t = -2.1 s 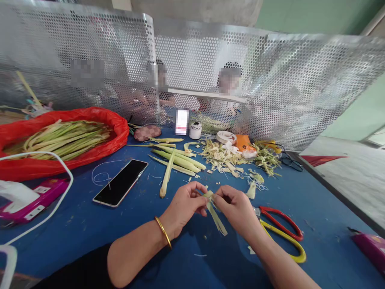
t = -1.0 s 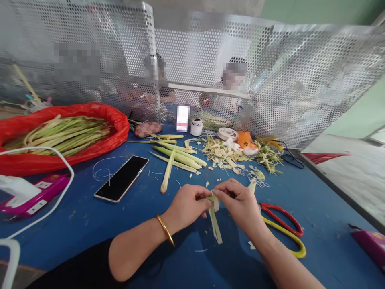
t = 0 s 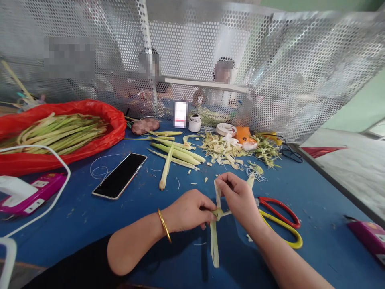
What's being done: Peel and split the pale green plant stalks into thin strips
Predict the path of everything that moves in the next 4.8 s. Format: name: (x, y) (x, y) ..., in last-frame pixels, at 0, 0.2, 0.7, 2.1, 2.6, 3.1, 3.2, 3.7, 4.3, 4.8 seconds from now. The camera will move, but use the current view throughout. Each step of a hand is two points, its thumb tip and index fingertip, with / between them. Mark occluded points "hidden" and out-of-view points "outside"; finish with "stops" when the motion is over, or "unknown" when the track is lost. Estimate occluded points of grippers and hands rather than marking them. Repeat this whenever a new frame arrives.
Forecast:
folded pale green leaf strips: (217, 214) (219, 217) (221, 214) (204, 178) (202, 176) (202, 177) (202, 179) (203, 178) (207, 197) (212, 202)
left hand: (215, 219)/(210, 226) (217, 224)/(215, 232) (227, 219)/(223, 225) (213, 183)/(211, 187) (208, 178)/(204, 173) (212, 181)/(208, 175) (213, 182)/(207, 176) (210, 178)/(205, 179) (218, 189)/(219, 202) (223, 202)/(215, 209)
right hand: (217, 179)/(218, 187) (218, 179)/(219, 188) (220, 174)/(217, 180) (201, 194)/(201, 202) (198, 205)/(203, 215) (213, 181)/(213, 184) (211, 184)/(210, 191) (213, 178)/(212, 186) (212, 182)/(216, 192) (216, 181)/(222, 189)

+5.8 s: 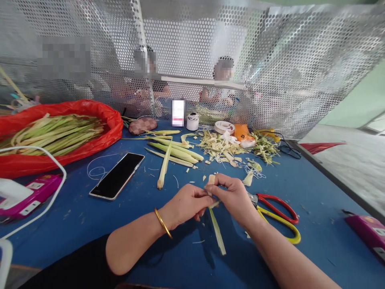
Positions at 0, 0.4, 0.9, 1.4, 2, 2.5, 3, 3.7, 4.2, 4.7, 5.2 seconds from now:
folded pale green leaf strips: (212, 204) (213, 209) (203, 181) (201, 180) (202, 174) (203, 176) (202, 177) (201, 176) (201, 183) (202, 184) (206, 193)
left hand: (216, 198)/(209, 213) (218, 208)/(208, 224) (212, 181)/(207, 188) (208, 178)/(204, 186) (207, 176)/(208, 173) (212, 181)/(209, 178) (207, 179)/(205, 172) (203, 178)/(204, 173) (206, 180)/(205, 181) (205, 173)/(206, 183) (212, 192)/(210, 195)
right hand: (207, 185)/(212, 194) (208, 184)/(212, 195) (211, 184)/(219, 198) (208, 190)/(216, 203) (209, 187)/(207, 192) (203, 189)/(204, 201) (201, 194)/(207, 209) (213, 182)/(212, 176) (205, 189)/(210, 205) (211, 176)/(209, 182) (213, 177)/(216, 188)

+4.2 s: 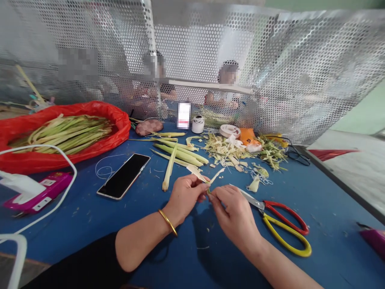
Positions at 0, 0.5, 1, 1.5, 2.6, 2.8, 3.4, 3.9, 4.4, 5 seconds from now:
folded pale green leaf strips: (207, 186) (209, 188) (212, 197) (214, 197) (207, 183) (209, 184) (207, 184) (206, 177) (206, 181) (201, 181)
left hand: (213, 184)/(211, 184) (211, 177)/(213, 187) (218, 196)/(216, 199) (220, 193)/(217, 201) (204, 167)/(209, 182) (214, 181)/(211, 187) (207, 178)/(205, 183) (205, 170)/(201, 179) (205, 176)/(204, 183) (203, 175)/(204, 182)
right hand: (212, 193)/(217, 210) (218, 180)/(215, 185) (219, 181)/(223, 192) (226, 173)/(223, 178) (214, 188)/(218, 199) (212, 189)/(215, 202) (212, 187)/(213, 202) (216, 183)/(217, 195) stops

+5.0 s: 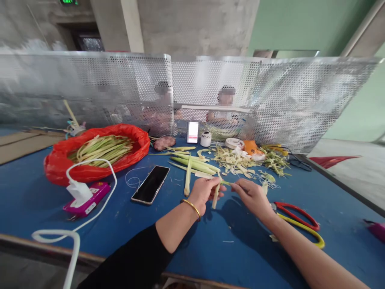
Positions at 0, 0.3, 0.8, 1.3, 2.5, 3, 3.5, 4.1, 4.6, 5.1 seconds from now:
left hand: (222, 177)/(223, 183) (223, 179)/(220, 180) (221, 180)/(220, 185) (219, 180)/(217, 184) (215, 172)/(222, 174) (224, 182)/(221, 183) (220, 180)/(217, 180) (219, 178)/(217, 174) (224, 185)/(220, 186) (226, 189)/(227, 201)
right hand: (232, 182)/(236, 194) (225, 185)/(227, 192) (219, 189)/(223, 200) (218, 191)/(223, 203) (224, 185)/(230, 195) (222, 188)/(225, 197) (220, 187)/(222, 196) (227, 176)/(229, 185) (229, 177)/(226, 182) (224, 183)/(223, 188)

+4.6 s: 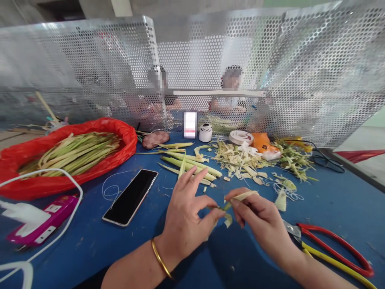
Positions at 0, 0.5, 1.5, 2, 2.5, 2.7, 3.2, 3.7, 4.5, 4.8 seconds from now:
folded pale green leaf strips: (227, 208) (223, 212) (215, 203) (214, 205) (219, 207) (219, 207) (209, 196) (211, 201) (221, 205) (220, 203)
left hand: (224, 210)/(218, 210) (227, 215)/(228, 230) (225, 207)/(227, 207) (227, 209)/(221, 203) (226, 210)/(230, 210) (229, 215)/(230, 209) (216, 199)/(216, 201) (222, 206)/(221, 205) (224, 207)/(222, 207) (227, 206)/(222, 203)
right hand: (231, 198)/(227, 205) (224, 207)/(223, 214) (226, 220)/(215, 220) (215, 244)/(206, 236) (226, 203)/(229, 216) (223, 201)/(231, 216) (229, 204)/(217, 193) (228, 214)/(218, 215) (222, 201)/(230, 214) (220, 199)/(226, 213)

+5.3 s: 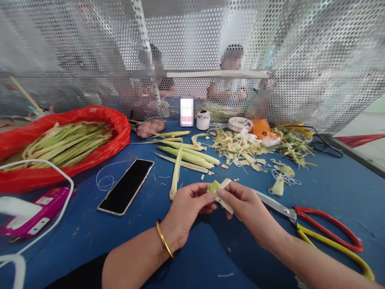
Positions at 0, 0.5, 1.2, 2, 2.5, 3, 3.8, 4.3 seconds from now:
folded pale green leaf strips: (216, 189) (209, 187) (214, 194) (215, 196) (220, 205) (220, 207) (231, 220) (231, 218)
left hand: (220, 193)/(218, 187) (211, 188)/(206, 185) (215, 197)/(210, 192) (219, 197)/(213, 194) (221, 209)/(230, 208) (216, 207)/(225, 213) (229, 226)/(232, 237) (243, 225)/(235, 237)
right hand: (216, 188)/(221, 200) (224, 193)/(216, 191) (220, 189)/(223, 194) (218, 195)/(222, 197) (218, 194)/(223, 203) (219, 196)/(222, 201) (223, 185)/(228, 195) (220, 187)/(225, 198)

